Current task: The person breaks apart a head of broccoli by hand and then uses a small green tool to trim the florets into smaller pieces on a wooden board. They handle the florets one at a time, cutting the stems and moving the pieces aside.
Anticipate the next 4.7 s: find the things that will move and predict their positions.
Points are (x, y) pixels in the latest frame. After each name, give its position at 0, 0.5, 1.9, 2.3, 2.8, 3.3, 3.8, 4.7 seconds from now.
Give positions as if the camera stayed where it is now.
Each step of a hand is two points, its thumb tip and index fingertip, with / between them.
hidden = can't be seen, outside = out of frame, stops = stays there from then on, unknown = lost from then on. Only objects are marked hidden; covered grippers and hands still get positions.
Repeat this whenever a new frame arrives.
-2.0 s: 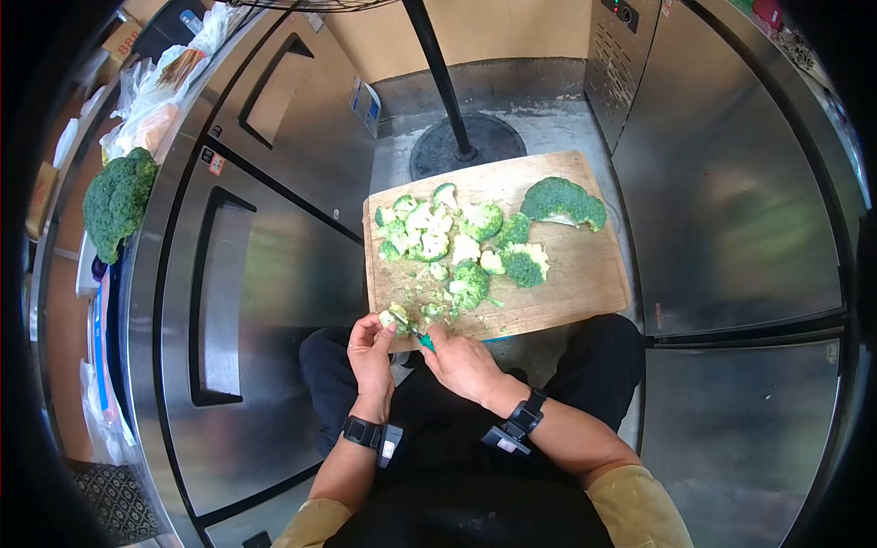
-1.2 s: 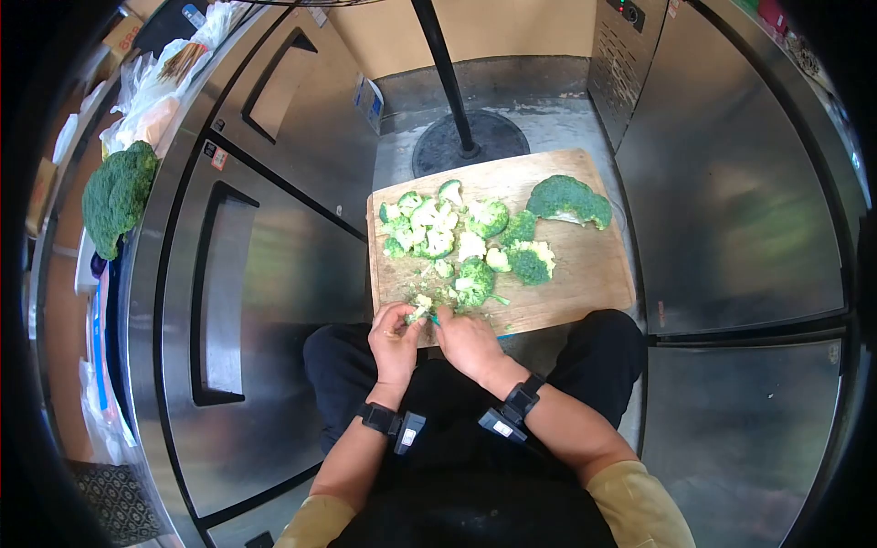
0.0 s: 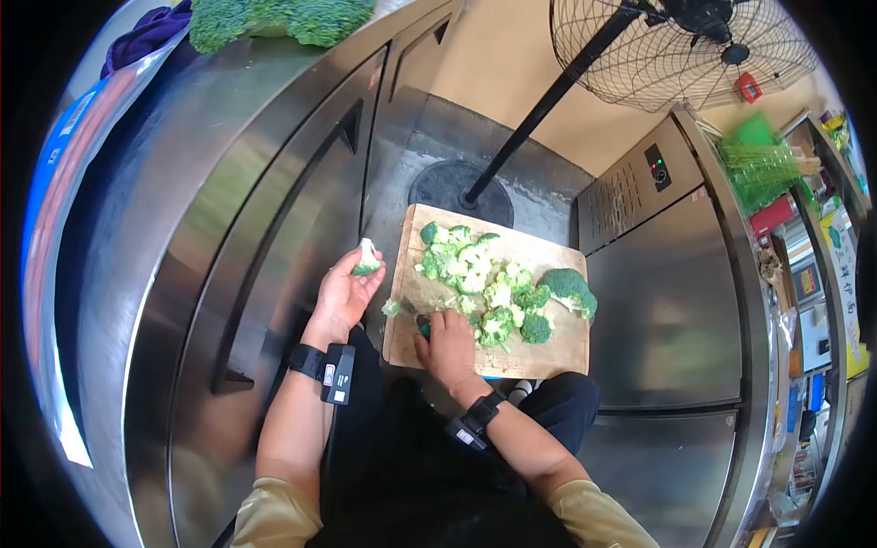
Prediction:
green utility knife: (422, 323) hidden (445, 347) stops
pale-stemmed broccoli floret: (367, 259) (373, 251) (423, 273) (391, 248) (411, 260) (428, 267) (455, 265) hidden
tiny broccoli floret: hidden hidden hidden hidden hidden (485, 309) (503, 350) (517, 374)
left hand: (356, 251)/(368, 248) (361, 247)/(375, 237) (429, 291)/(429, 266) (404, 260)/(397, 253) (418, 276)/(414, 256) (425, 283)/(418, 274) (455, 280)/(447, 269) (483, 329)/(488, 317)
right hand: (424, 337)/(433, 319) (399, 299)/(397, 290) (440, 294)/(446, 279) (479, 307)/(476, 299) (450, 315)/(441, 305) (486, 318)/(488, 310) (505, 358)/(498, 336) (550, 360)/(519, 353)

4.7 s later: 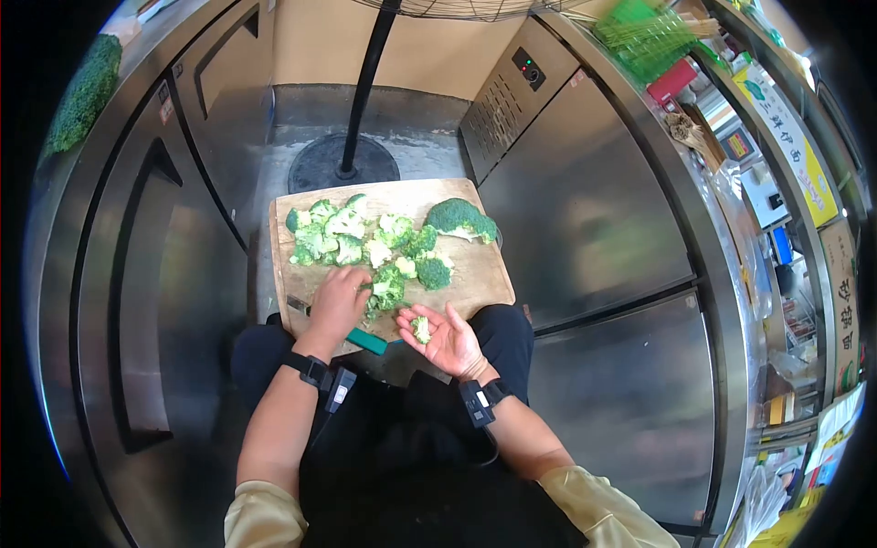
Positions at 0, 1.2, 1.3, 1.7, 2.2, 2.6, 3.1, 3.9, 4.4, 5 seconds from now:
tiny broccoli floret: (421, 329) (406, 312) (406, 317) (428, 333) (410, 340) (395, 347) (428, 334) (458, 291) (473, 268) (473, 268)
left hand: (367, 296)/(366, 283) (339, 286)/(345, 275) (342, 292)/(352, 278) (331, 290)/(342, 271) (336, 279)/(347, 281) (385, 343)/(385, 322) (340, 297)/(340, 292) (375, 307)/(372, 285) (382, 302)/(377, 283) (384, 295)/(374, 280)
right hand: (450, 302)/(414, 307) (406, 302)/(396, 296) (407, 307)/(398, 301) (425, 318)/(421, 313) (452, 324)/(442, 319) (401, 322)/(380, 331) (427, 321)/(422, 316) (452, 271)/(454, 259) (430, 269)/(429, 255) (413, 242)/(415, 235)

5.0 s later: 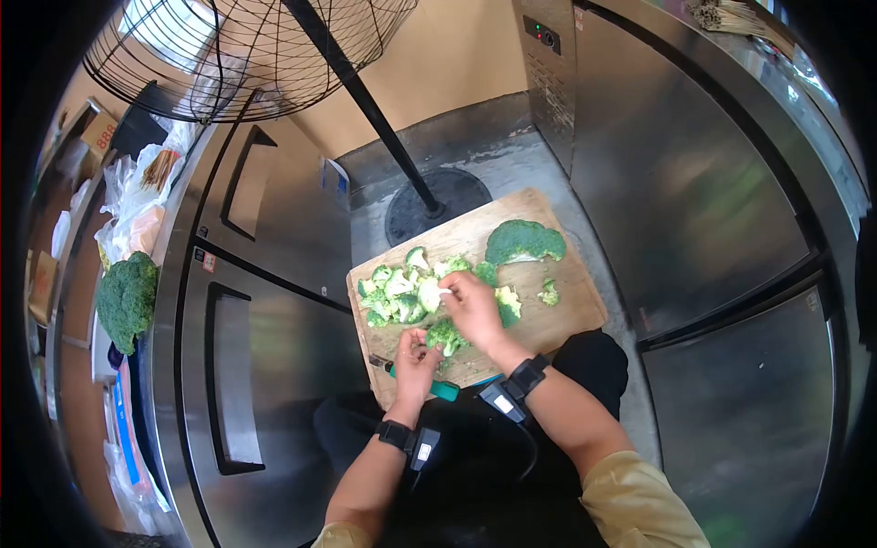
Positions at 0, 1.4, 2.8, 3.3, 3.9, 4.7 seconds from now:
green utility knife: (433, 385) (418, 347) (416, 381) (415, 380) (415, 378) (422, 377)
pale broccoli floret: (430, 293) (383, 374) (400, 369) stops
large broccoli floret: (444, 336) (418, 320) stops
left hand: (439, 348)/(427, 335) (396, 390)/(379, 368) (396, 379)/(391, 376) stops
right hand: (445, 296)/(443, 289) (432, 368)/(434, 353) (433, 399)/(442, 387) (432, 397)/(442, 388) (431, 395)/(441, 386) (442, 387)/(446, 380)

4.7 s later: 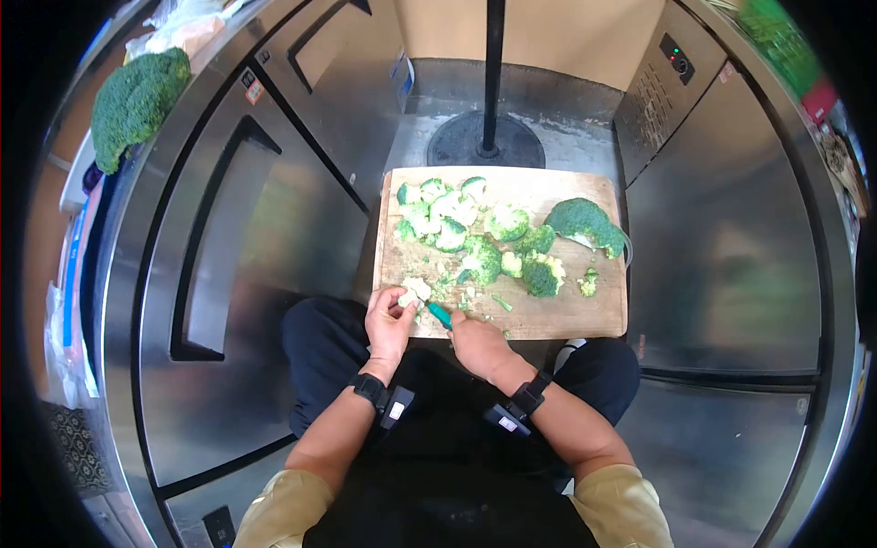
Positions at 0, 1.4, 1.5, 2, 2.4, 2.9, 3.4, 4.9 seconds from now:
green utility knife: (437, 312) (510, 272) (500, 271) (532, 274) (525, 270) (516, 253) (506, 217) (575, 243)
pale broccoli floret: (412, 293) (454, 300) (462, 299) (495, 270) (495, 262) (483, 242) (485, 213) hidden
small cut broccoli floret: hidden (449, 277) (449, 277) (442, 274) (430, 263) (408, 263) (431, 199) hidden
left hand: (413, 301)/(404, 293) (463, 316)/(459, 295) (463, 310)/(461, 297) (440, 300)/(437, 277) (427, 269)/(423, 260) (390, 263)/(394, 263) (441, 209)/(434, 187) (453, 266)/(452, 244)
right hand: (456, 332)/(461, 325) (489, 302)/(490, 291) (483, 307)/(483, 294) (510, 280)/(509, 290) (503, 281)/(504, 282) (491, 261)/(493, 266) (484, 229)/(484, 230) (553, 262)/(556, 257)

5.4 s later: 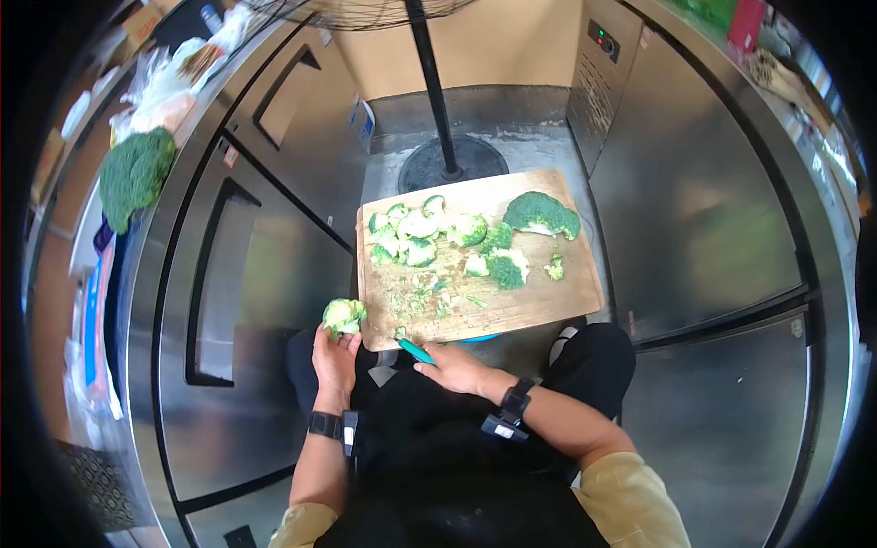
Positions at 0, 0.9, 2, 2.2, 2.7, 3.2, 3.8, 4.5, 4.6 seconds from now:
green utility knife: (415, 351) (408, 319) (455, 339) (439, 338) (422, 286) (420, 316) (414, 331) (412, 324) (411, 323)
large broccoli floret: (344, 316) (343, 321) (372, 310) (379, 311) (397, 320) (385, 308) stops
left hand: (327, 328)/(333, 316) (328, 331)/(335, 313) (363, 319)/(366, 303) (363, 322)/(379, 309) (379, 322)/(394, 315) (386, 319)/(377, 307) stops
right hand: (418, 367)/(427, 356) (406, 335)/(420, 344) (457, 359)/(472, 350) (434, 360)/(445, 357) (405, 315)/(414, 297) (419, 337)/(428, 329) (418, 351)/(431, 342) (415, 344)/(431, 340) (415, 344)/(430, 340)

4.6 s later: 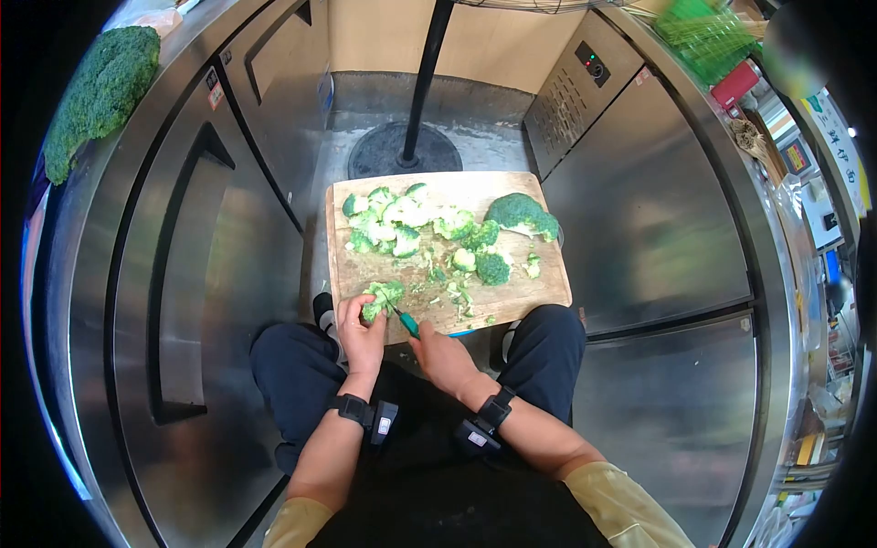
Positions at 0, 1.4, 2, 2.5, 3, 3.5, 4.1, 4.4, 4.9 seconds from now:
green utility knife: (406, 319) (440, 280) (430, 304) (434, 296) (419, 301) (421, 288) (384, 196) (422, 218) (447, 291)
large broccoli floret: (381, 300) (372, 298) hidden hidden hidden (391, 320) (391, 320) (391, 320) (395, 311)
cut broccoli floret: hidden (427, 291) (417, 310) (410, 309) (409, 321) (417, 310) (379, 219) hidden hidden
left hand: (382, 313)/(373, 300) (370, 313)/(361, 299) (387, 318)/(381, 296) (397, 319)/(395, 300) (396, 315)/(399, 311) (338, 292)/(338, 285) (348, 304)/(344, 292) (333, 303)/(316, 285) (404, 324)/(385, 298)
right hand: (412, 342)/(427, 337) (434, 304)/(451, 284) (431, 306)/(412, 323) (430, 290)/(425, 295) (414, 309)/(412, 309) (418, 299)/(422, 297) (374, 218)/(397, 206) (415, 243)/(422, 240) (440, 307)/(437, 303)

